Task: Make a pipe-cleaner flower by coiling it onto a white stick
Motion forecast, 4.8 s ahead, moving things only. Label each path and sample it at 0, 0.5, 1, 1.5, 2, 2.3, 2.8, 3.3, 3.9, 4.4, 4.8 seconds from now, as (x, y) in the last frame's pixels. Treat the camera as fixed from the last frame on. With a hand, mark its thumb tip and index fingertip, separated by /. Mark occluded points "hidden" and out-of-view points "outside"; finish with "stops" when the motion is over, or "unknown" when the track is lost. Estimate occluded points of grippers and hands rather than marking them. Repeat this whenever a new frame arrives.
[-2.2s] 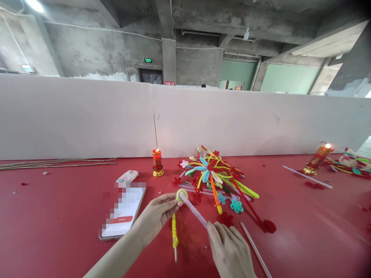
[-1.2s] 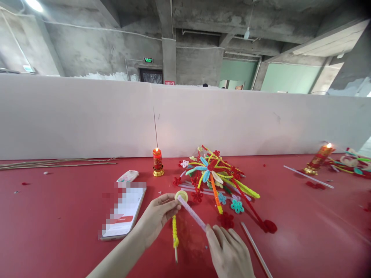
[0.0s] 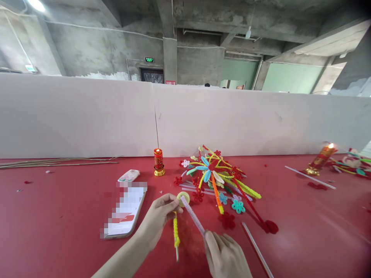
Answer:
yellow pipe-cleaner coil flower on pale stick: (192, 213) (193, 213) (192, 213) (194, 211) (194, 209) (191, 218) (205, 243) (206, 244) (206, 247) (206, 248) (207, 250)
left hand: (181, 200)/(178, 206) (183, 200)/(181, 204) (183, 200)/(186, 198) (181, 197)/(187, 193) (180, 194)/(182, 199) (182, 196)/(183, 208) (201, 218)/(198, 230) (203, 223)/(200, 236) (204, 226)/(201, 241) (205, 228)/(203, 242) (206, 231)/(203, 244)
right hand: (216, 237)/(206, 236) (216, 238)/(205, 240) (217, 237)/(206, 239) (213, 233)/(206, 237) (205, 231)/(202, 250) (197, 244)/(200, 258) (210, 226)/(211, 232) (209, 223)/(210, 226) (208, 228)/(209, 226) (207, 229)/(208, 228) (209, 231)/(209, 234)

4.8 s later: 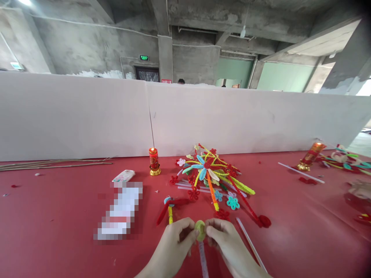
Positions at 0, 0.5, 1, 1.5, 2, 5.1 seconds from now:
yellow pipe-cleaner coil flower on pale stick: (202, 247) (199, 244) (200, 247) (203, 253) (205, 261) (206, 228)
translucent glue stick: (253, 247) (253, 247) (253, 247) (253, 247) (255, 251) (216, 218)
left hand: (200, 229)/(198, 242) (200, 223)/(196, 236) (201, 227)/(197, 239) (199, 225)/(195, 238) (201, 240)/(201, 243) (189, 245)/(189, 236)
right hand: (204, 229)/(204, 232) (201, 224)/(201, 227) (203, 227)/(204, 232) (205, 219)/(205, 224) (261, 258)/(264, 264) (206, 239)/(210, 255)

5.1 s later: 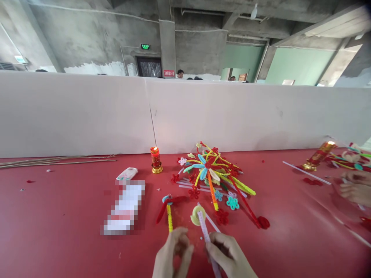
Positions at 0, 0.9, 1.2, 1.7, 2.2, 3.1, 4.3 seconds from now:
yellow pipe-cleaner coil flower on pale stick: (205, 230) (202, 255) (205, 253) (201, 248) (201, 248) (200, 254) (197, 249)
left hand: (188, 246)/(188, 236) (199, 237)/(199, 249) (196, 234)/(198, 244) (193, 230)/(191, 238) (191, 230)/(190, 240) (191, 241)/(200, 231) (195, 232)/(196, 238)
right hand: (204, 242)/(208, 255) (202, 244)/(202, 253) (203, 241)/(206, 254) (196, 254)/(199, 257) (198, 246)/(201, 262) (197, 244)/(198, 260) (194, 240)/(193, 259)

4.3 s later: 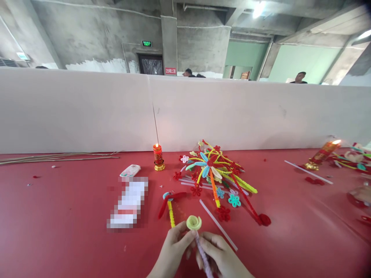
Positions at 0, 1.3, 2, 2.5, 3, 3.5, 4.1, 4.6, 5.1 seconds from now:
yellow pipe-cleaner coil flower on pale stick: (199, 243) (186, 228) (186, 220) (188, 219) (188, 220) (190, 220) (192, 221) (195, 225) (195, 226)
translucent glue stick: (219, 225) (215, 222) (177, 150) (170, 151) (170, 152) (169, 150) (215, 178) (219, 224) (215, 233)
left hand: (198, 227)/(198, 233) (189, 221)/(187, 226) (186, 219)/(187, 229) (188, 218)/(187, 229) (188, 219)/(187, 230) (189, 218)/(188, 229) (196, 224)/(194, 232) (198, 228)/(199, 232) (200, 228)/(198, 234)
right hand: (197, 235)/(196, 252) (215, 227)/(216, 224) (182, 153)/(181, 153) (170, 154)/(172, 150) (170, 155)/(172, 151) (169, 153)/(170, 150) (225, 194)/(216, 189) (229, 237)/(218, 237) (225, 244)/(217, 249)

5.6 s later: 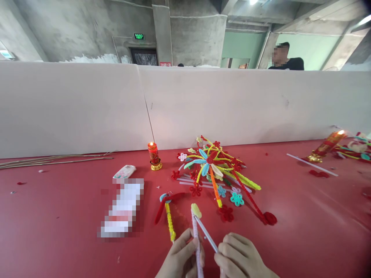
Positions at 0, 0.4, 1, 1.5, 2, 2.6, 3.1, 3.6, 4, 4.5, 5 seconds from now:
yellow pipe-cleaner coil flower on pale stick: (196, 233) (196, 233) (193, 233) (192, 233) (193, 233) (191, 232) (193, 232) (203, 236) (205, 239) (203, 238) (200, 235)
translucent glue stick: (214, 246) (213, 247) (221, 244) (222, 242) (227, 226) (226, 242) (212, 234) (213, 238) stops
left hand: (200, 237)/(200, 242) (199, 238)/(199, 244) (197, 235)/(196, 240) (197, 235)/(196, 239) (198, 235)/(197, 239) (195, 233)/(194, 236) (198, 237)/(198, 241) (207, 254)/(208, 256) (207, 256)/(209, 254) (206, 254)/(208, 255) (202, 250)/(201, 254)
right hand: (228, 255)/(216, 259) (224, 255)/(215, 263) (225, 246)/(216, 257) (221, 243)/(222, 248) (225, 228)/(228, 234) (231, 244)/(227, 261) (216, 233)/(209, 235) (220, 239)/(202, 225) (218, 242)/(204, 226) (216, 244)/(203, 224) (222, 239)/(211, 217)

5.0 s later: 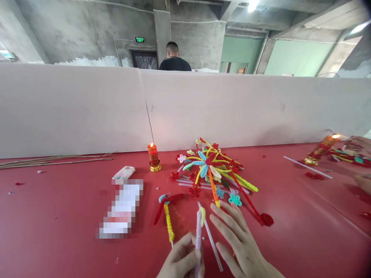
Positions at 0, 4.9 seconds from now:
yellow pipe-cleaner coil flower on pale stick: (198, 235) (190, 236)
left hand: (201, 250)/(199, 254) (199, 234)/(190, 252)

